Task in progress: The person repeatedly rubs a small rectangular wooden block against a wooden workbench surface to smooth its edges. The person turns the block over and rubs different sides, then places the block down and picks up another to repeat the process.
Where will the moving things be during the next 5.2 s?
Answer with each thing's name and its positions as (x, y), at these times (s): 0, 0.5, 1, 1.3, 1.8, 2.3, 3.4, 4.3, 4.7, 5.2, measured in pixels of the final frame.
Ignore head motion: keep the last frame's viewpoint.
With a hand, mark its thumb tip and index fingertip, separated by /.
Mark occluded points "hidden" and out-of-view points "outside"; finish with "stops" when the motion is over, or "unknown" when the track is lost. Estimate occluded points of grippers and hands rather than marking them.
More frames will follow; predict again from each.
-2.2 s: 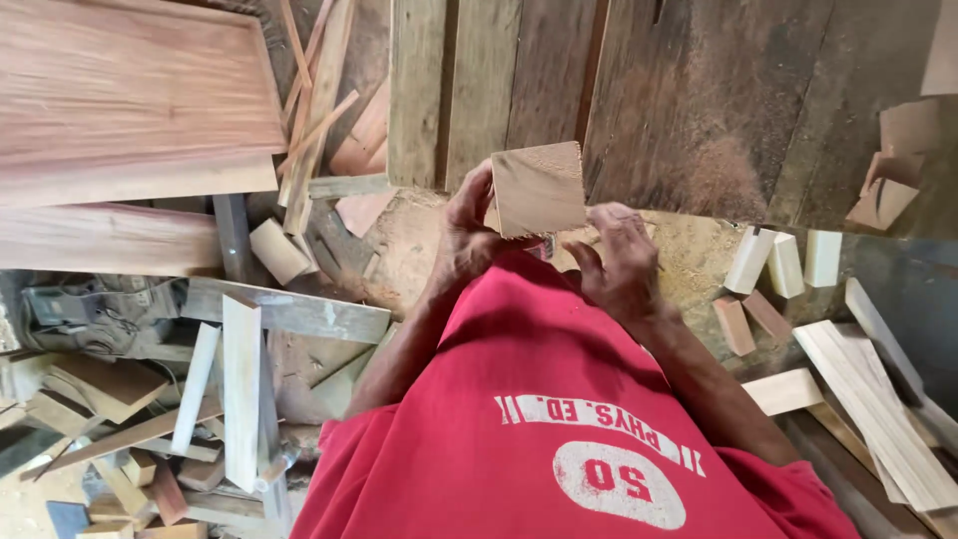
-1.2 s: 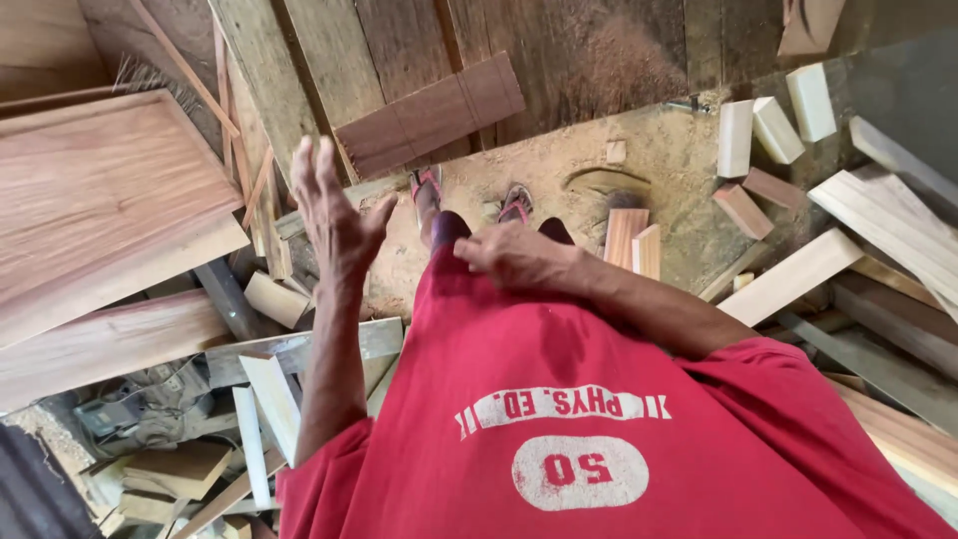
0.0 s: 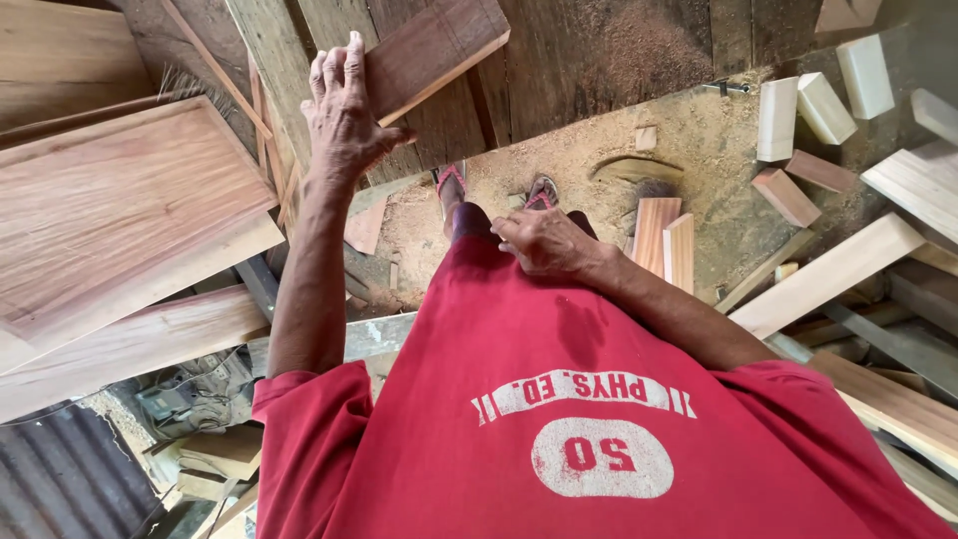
reddish-brown wooden block: (427, 52) (436, 87) (437, 92) (442, 99) (495, 105) (525, 115) (477, 117) (516, 102) (514, 86) (486, 74)
left hand: (419, 143)/(357, 40) (400, 139)/(393, 96) (400, 136)/(378, 116) (365, 81)/(399, 122) (480, 165)/(479, 161) (518, 134)/(527, 158) (436, 160)/(511, 159) (474, 172)/(438, 102) (472, 156)/(431, 74) (437, 117)/(426, 66)
right hand: (501, 249)/(501, 235) (512, 246)/(513, 234) (518, 241)/(507, 229) (522, 242)/(516, 234) (535, 188)/(531, 205) (560, 171)/(562, 156) (527, 209)/(512, 189) (562, 180)/(564, 164) (553, 341)/(532, 335) (499, 131)/(484, 98)

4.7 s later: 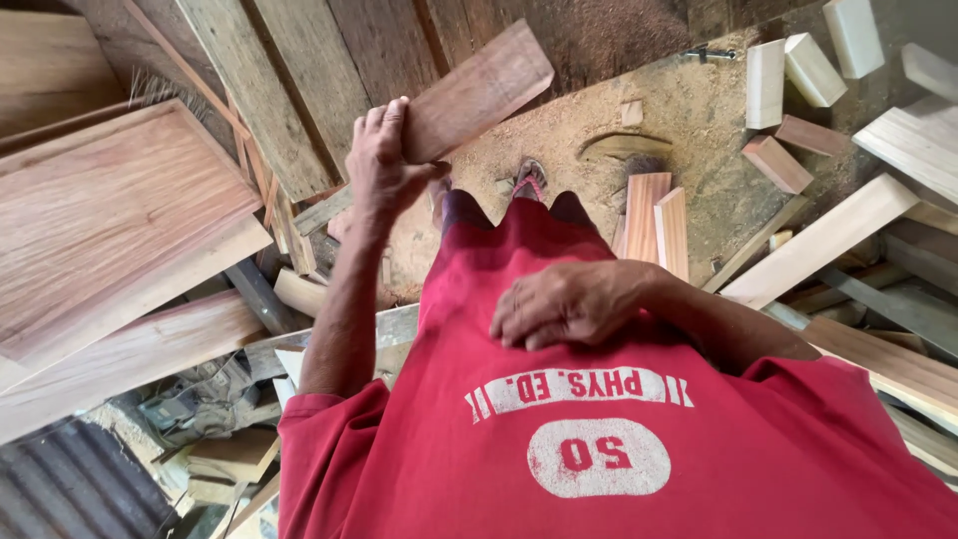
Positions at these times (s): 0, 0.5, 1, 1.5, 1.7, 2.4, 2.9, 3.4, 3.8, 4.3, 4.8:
reddish-brown wooden block: (473, 93) (442, 85) (439, 52) outside outside outside outside outside outside outside outside
left hand: (441, 164)/(391, 88) (402, 129)/(387, 80) (403, 115)/(372, 29) (380, 54)/outside (381, 47)/outside (376, 43)/outside (374, 39)/outside (353, 31)/outside (352, 28)/outside (349, 15)/outside (350, 14)/outside
right hand: (526, 343)/(505, 339) (461, 139)/(442, 108) (439, 52)/(420, 6) outside outside outside outside outside outside outside outside

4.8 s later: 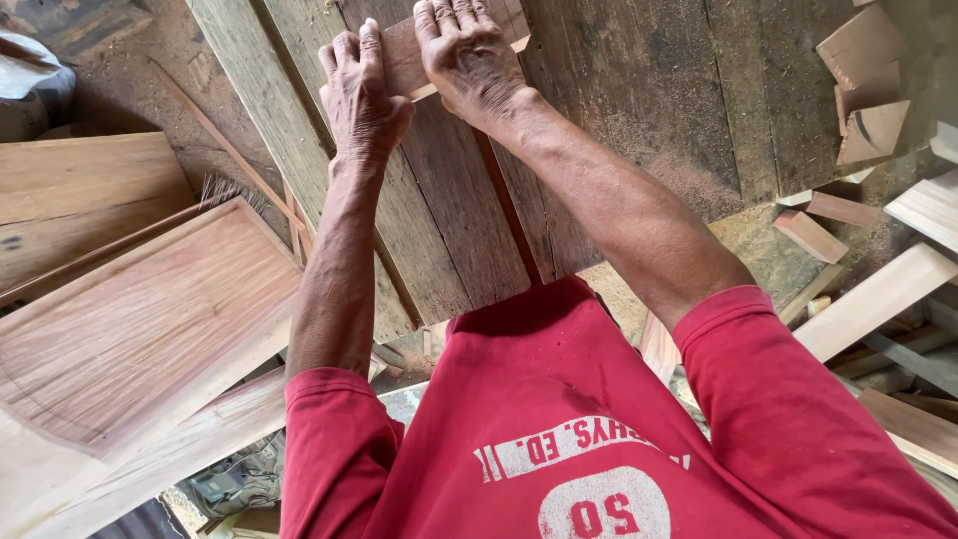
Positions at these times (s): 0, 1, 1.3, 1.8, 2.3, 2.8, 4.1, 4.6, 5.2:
reddish-brown wooden block: (446, 43) (457, 28) (456, 20) outside (557, 200) (740, 298) outside (803, 257) (603, 148)
left hand: (389, 99)/(364, 21) (398, 92)/(379, 7) (399, 85)/(377, 3) (399, 77)/outside (507, 229)/(489, 191) (694, 361)/(681, 309) (883, 466)/(943, 392) (746, 312)/(764, 240) (546, 188)/(541, 130)
right hand: (451, 55)/outside (454, 35)/outside (449, 19)/outside (445, 18)/outside (548, 313)/(546, 287) (708, 331)/(750, 278) outside (765, 360)/(752, 374) (582, 200)/(586, 174)

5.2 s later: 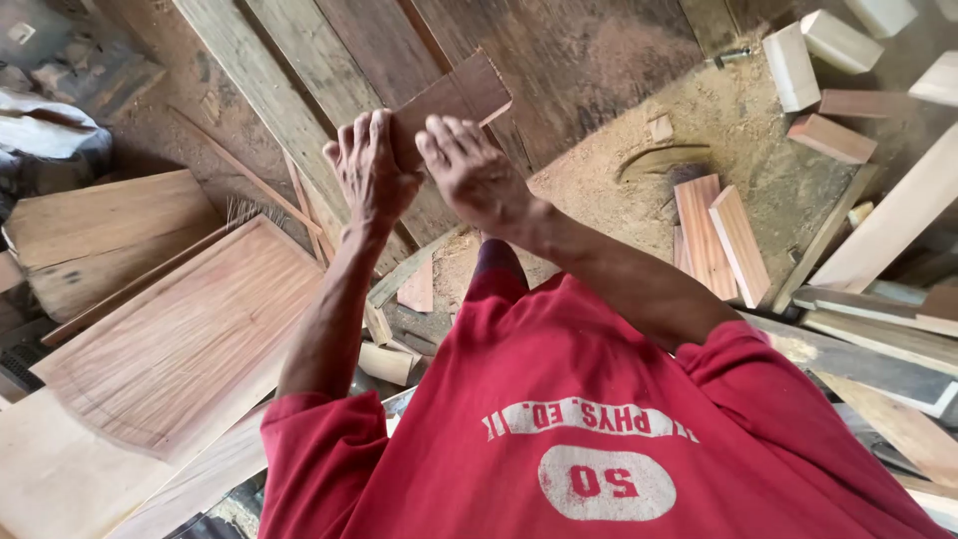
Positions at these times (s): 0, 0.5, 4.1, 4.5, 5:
reddish-brown wooden block: (442, 112) (423, 48) outside outside (540, 224)
left hand: (415, 159)/(383, 107) (402, 105)/(365, 29) (351, 49)/outside (362, 85)/(325, 21) (552, 310)/(543, 228)
right hand: (428, 161)/(422, 136) (423, 32)/outside outside (369, 2)/outside (596, 337)/(648, 251)

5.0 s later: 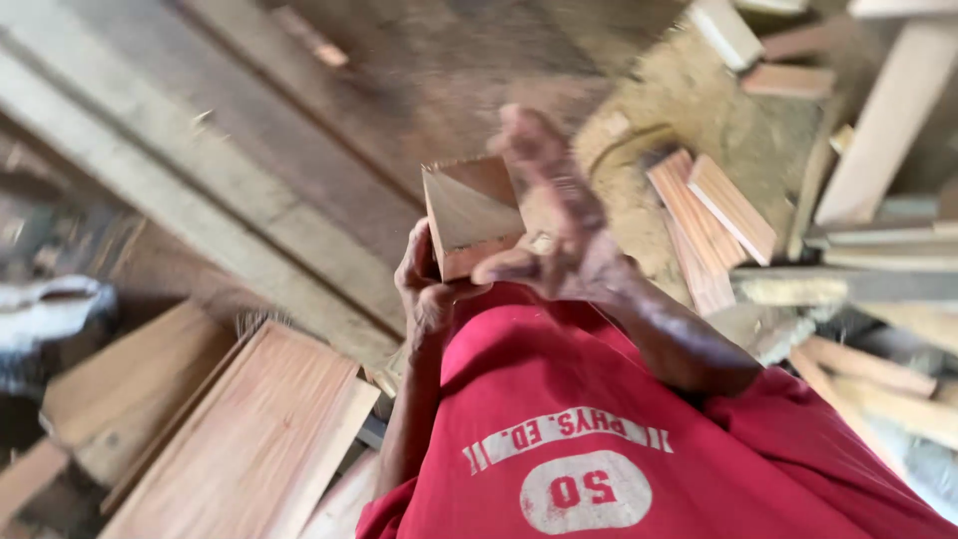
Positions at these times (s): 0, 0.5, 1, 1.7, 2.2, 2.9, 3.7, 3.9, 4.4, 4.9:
reddish-brown wooden block: (473, 217) (510, 357) (526, 388) (631, 358) stops
small wedge-shaped wood offcut: (311, 37) (311, 37) (311, 37) (311, 37) (311, 37) (311, 37) outside outside hidden hidden
bunch of angled wood offcuts: outside outside outside outside outside outside outside outside outside (649, 332)
left hand: (480, 283)/(449, 216) (562, 426)/(560, 379) (541, 376)/(571, 351) (597, 322)/(596, 306) (587, 316)/(583, 305) (511, 289)/(508, 269) (495, 247)/(500, 232) (526, 164)/(528, 155) (540, 76)/(567, 93) (673, 348)/(670, 371)
right hand: (478, 284)/(494, 197) (593, 320)/(606, 337) (581, 427)/(595, 395) (687, 386)/(686, 396) (717, 183)/(713, 180) outside outside outside (500, 0)/outside (675, 331)/(664, 323)

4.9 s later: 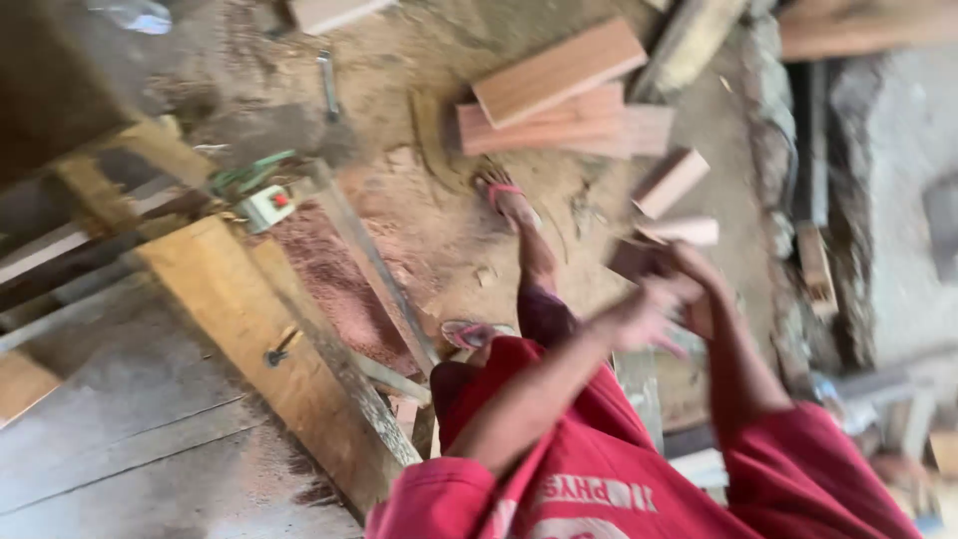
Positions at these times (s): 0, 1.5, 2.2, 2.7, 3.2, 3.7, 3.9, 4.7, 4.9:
reddish-brown wooden block: outside outside outside outside outside (513, 42) (477, 4) (450, 442) (430, 487)
short flat wooden board: (558, 72) (558, 72) (558, 72) outside outside stops
left hand: (659, 286)/(687, 292) (504, 140)/(474, 116) (478, 85)/(453, 81) (478, 87)/(452, 79) (468, 61)/(437, 52) (496, 80)/(464, 72) (472, 4)/outside (457, 464)/(472, 454) (426, 521)/(424, 494)
right hand: (659, 247)/(647, 241) (566, 78)/(571, 88) (542, 36)/(540, 45) outside/(535, 5) outside (519, 23)/(520, 13) (502, 50)/outside (499, 479)/(419, 449) (457, 519)/(406, 486)

